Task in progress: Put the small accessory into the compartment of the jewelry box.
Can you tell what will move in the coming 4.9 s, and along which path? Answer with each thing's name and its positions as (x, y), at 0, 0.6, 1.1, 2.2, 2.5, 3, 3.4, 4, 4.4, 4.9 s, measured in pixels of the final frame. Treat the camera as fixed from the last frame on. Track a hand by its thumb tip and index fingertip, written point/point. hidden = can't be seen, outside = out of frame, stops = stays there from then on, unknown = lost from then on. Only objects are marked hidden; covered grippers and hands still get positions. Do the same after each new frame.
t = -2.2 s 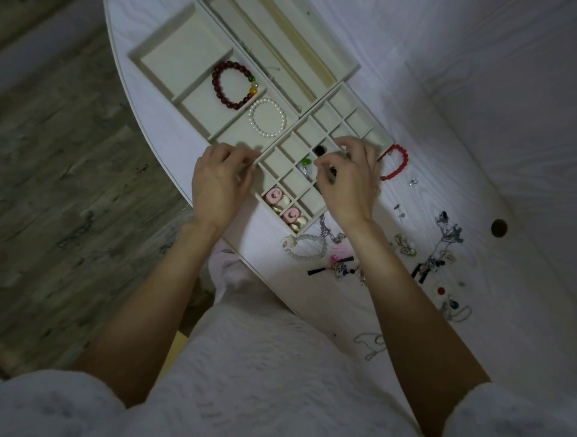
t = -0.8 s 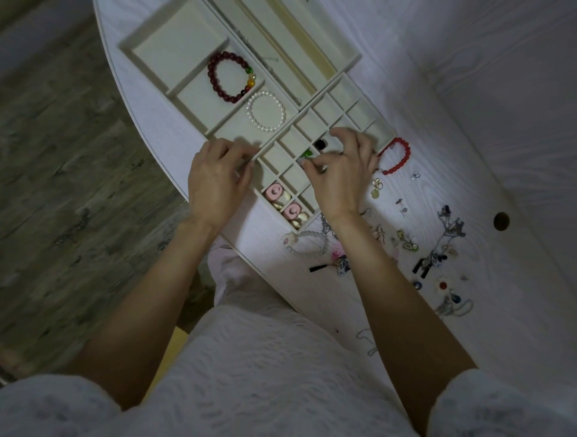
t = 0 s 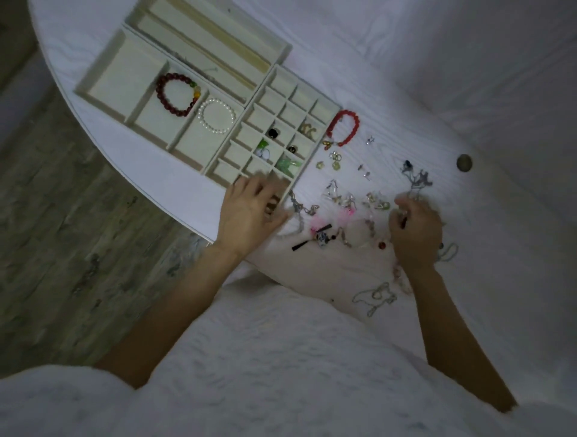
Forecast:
green and white earring: (378, 202) (404, 200) (288, 145) (269, 151) (263, 149) (267, 149) stops
left hand: (287, 209)/(277, 187) (280, 199)/(287, 187) (262, 185)/(260, 166) (263, 163)/(265, 158) (267, 164)/(267, 166) (264, 164)/(264, 159) (266, 168)/(271, 159) (264, 163)/(264, 155) stops
right hand: (397, 211)/(396, 201) (406, 200)/(402, 195) (292, 147)/(286, 137) (279, 150)/(280, 150) (272, 147)/(272, 140) (279, 143)/(276, 141) (281, 152)/(280, 149) (279, 147)/(275, 146) (272, 138)/(269, 143) (297, 143)/(290, 138)

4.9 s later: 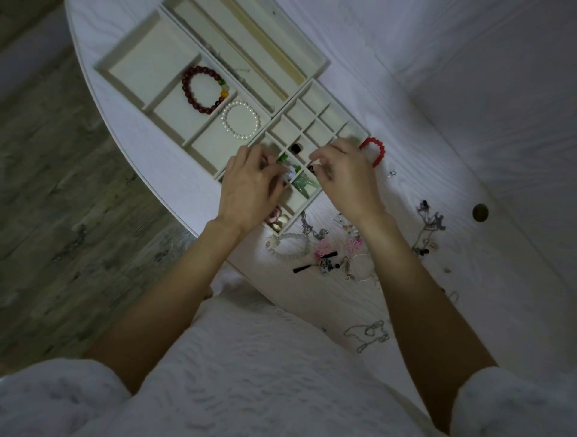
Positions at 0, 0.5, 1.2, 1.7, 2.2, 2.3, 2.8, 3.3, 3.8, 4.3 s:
pink openwork earring: (354, 242) (354, 242) (359, 246) (360, 245) (353, 261) (345, 252) (284, 139) (277, 122) (281, 126) (284, 131)
left hand: (282, 176)/(280, 170) (298, 214)/(302, 193) (347, 254)/(342, 243) (359, 245)/(355, 235) (350, 263)/(350, 258) (343, 254)/(343, 249) (278, 138)/(280, 132) (274, 118)/(272, 116) (280, 111)/(283, 110) (280, 121)/(277, 116)
right hand: (320, 164)/(313, 157) (379, 257)/(385, 241) (364, 248)/(365, 246) (376, 264)/(374, 238) (356, 265)/(356, 263) (351, 254)/(352, 251) (299, 139)/(292, 132) (281, 130)/(287, 118) (281, 117)/(285, 131) (283, 133)/(289, 130)

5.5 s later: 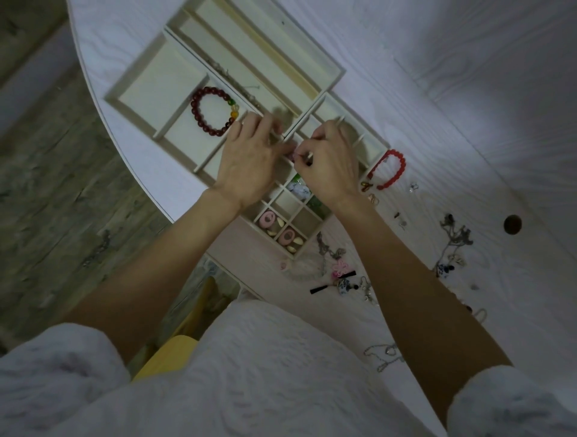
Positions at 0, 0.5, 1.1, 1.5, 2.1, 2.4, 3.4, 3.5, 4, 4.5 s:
pink openwork earring: (340, 268) (340, 268) (348, 262) (362, 252) (365, 255) (373, 256) (297, 148) (298, 148) stops
left hand: (277, 151)/(291, 145) (297, 176)/(295, 154) (313, 234)/(322, 214) (342, 270)/(350, 256) (366, 259)/(346, 250) (371, 259)/(371, 248) (290, 138)/(292, 135) (290, 142)/(291, 138) (281, 142)/(289, 135) (278, 149)/(287, 142)
right hand: (297, 152)/(298, 152) (373, 185)/(364, 181) (341, 264)/(348, 256) (370, 259)/(369, 256) (365, 262)/(371, 248) (374, 252)/(384, 249) (307, 147)/(307, 140) (307, 147)/(307, 140) (307, 146)/(303, 143) (311, 145)/(310, 143)

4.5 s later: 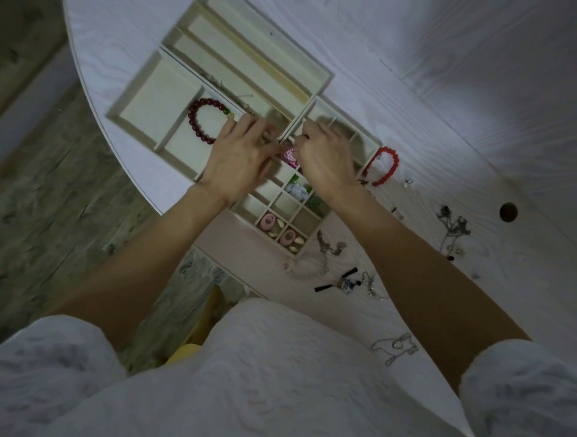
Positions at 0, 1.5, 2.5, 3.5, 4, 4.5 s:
left hand: (273, 153)/(282, 146) (274, 166)/(285, 150) stops
right hand: (305, 147)/(304, 146) (312, 158)/(307, 149) (299, 154)/(295, 150) (293, 156)/(294, 159) (294, 149)/(300, 155) (307, 157)/(298, 156)

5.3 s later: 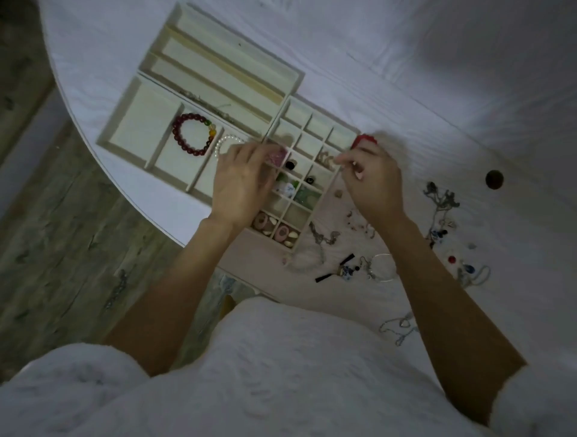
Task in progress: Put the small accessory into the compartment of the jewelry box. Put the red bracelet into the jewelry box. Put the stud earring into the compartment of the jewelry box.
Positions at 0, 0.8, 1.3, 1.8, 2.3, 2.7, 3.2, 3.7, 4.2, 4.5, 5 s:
bright red bead bracelet: (363, 146) (398, 167) (328, 202) (185, 166) (175, 170) stops
left hand: (271, 168)/(274, 149) (372, 186)/(374, 142) (310, 194)/(316, 187) (175, 168)/(163, 154) (155, 183)/(164, 167) (164, 174)/(163, 164) (163, 187)/(170, 181) (165, 190)/(175, 180) (284, 212)/(283, 198) (315, 213)/(315, 181) (309, 217)/(315, 191)
right hand: (347, 162)/(335, 160) (425, 153)/(416, 153) (342, 206)/(346, 197) (199, 170)/(192, 163) (195, 165)/(182, 158) (192, 177)/(187, 168) (186, 176)/(186, 168) (184, 179)/(180, 165) (362, 198)/(354, 194) (388, 182)/(384, 168) (373, 171)/(364, 170)

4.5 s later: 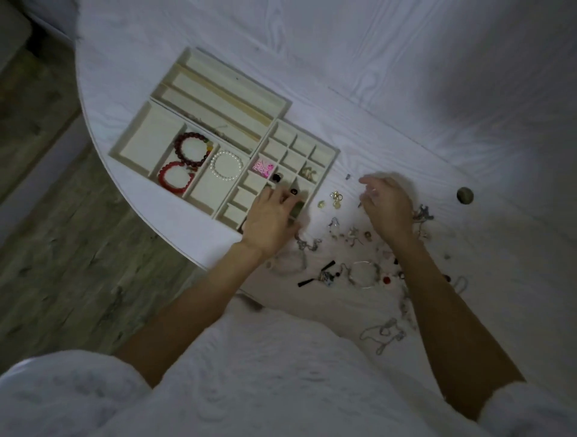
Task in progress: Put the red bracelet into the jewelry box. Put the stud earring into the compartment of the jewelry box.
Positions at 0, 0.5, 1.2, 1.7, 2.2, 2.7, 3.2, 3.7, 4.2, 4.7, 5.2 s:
tiny metal stud earring: (348, 177) (345, 180) (321, 164) (284, 162) stops
sparkly silver stud earring: (368, 177) (368, 177) (368, 177) (368, 177) (368, 177) (368, 177) (368, 177) (354, 183) (301, 150) (295, 146) (297, 148)
left hand: (299, 219)/(300, 191) (294, 224)/(300, 200) (262, 196)/(257, 181) (230, 191)/(229, 184) (231, 190)/(229, 184) (229, 189)/(227, 184) (228, 197)/(228, 181) stops
right hand: (366, 193)/(363, 181) (353, 184)/(345, 184) (324, 165)/(321, 168) (288, 159)/(287, 158) (286, 162)/(289, 161) (288, 155)/(289, 157) (363, 181)/(368, 175) (350, 184)/(350, 183) (305, 155)/(300, 146) (299, 141)/(299, 139) (304, 140)/(306, 144)

